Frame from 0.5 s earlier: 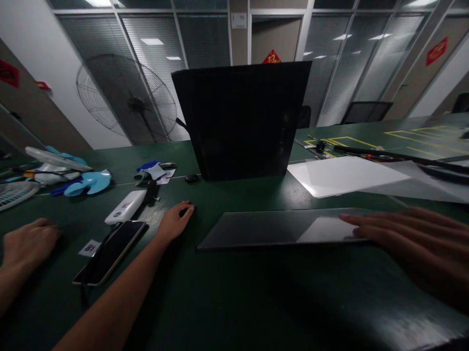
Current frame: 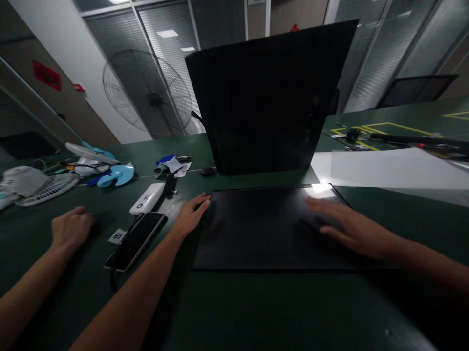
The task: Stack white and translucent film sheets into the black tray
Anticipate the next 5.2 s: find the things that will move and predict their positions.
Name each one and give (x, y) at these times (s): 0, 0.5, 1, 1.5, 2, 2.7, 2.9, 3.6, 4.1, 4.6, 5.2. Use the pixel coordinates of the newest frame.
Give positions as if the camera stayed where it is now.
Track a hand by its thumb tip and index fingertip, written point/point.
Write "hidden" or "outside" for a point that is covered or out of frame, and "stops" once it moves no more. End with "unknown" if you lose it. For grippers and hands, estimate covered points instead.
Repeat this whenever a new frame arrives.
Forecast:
black flat tray: (282, 227) (269, 231) stops
translucent film sheet: (418, 178) (418, 178) (452, 180) (462, 191) (449, 197) (438, 203) (433, 204) (397, 211) (398, 214) (359, 224) (326, 231)
left hand: (207, 201)/(211, 197) (212, 205)/(212, 204) (206, 203)/(208, 207) (208, 203)/(209, 208) (207, 202)/(209, 207) (207, 201)/(208, 207) (207, 202)/(208, 206) (207, 201)/(209, 209) (208, 204)/(209, 200) stops
right hand: (323, 230)/(308, 209) (362, 190)/(362, 187) (357, 189)/(374, 180) (364, 186)/(366, 179) (364, 184)/(367, 175) (358, 200)/(343, 184) (355, 208)/(333, 198) (330, 208)/(323, 186) (322, 218)/(311, 194) (290, 221)/(286, 198) (256, 224)/(260, 202)

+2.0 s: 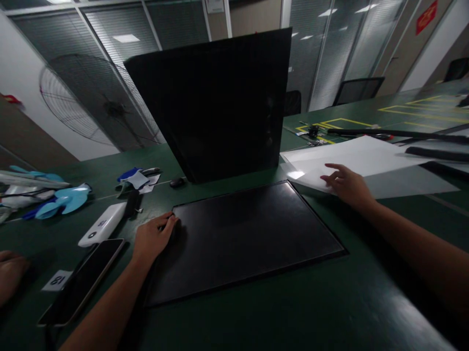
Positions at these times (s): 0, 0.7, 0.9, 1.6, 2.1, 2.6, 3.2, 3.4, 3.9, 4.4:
translucent film sheet: (381, 181) (372, 190) (367, 191) (341, 202) (342, 205) (310, 221) (279, 235) (263, 238) (230, 250) (232, 254)
left hand: (174, 218)/(178, 222) (174, 217)/(178, 222) (174, 218)/(178, 222) (174, 217)/(179, 225) (175, 219)/(178, 214) stops
right hand: (322, 177)/(325, 168) (318, 193)/(306, 179) (316, 201)/(299, 193) (296, 204)/(288, 184) (290, 215)/(280, 193) (261, 223)/(257, 200) (227, 234)/(232, 208) (213, 237)/(221, 211) (177, 248)/(194, 219) (166, 258)/(187, 225)

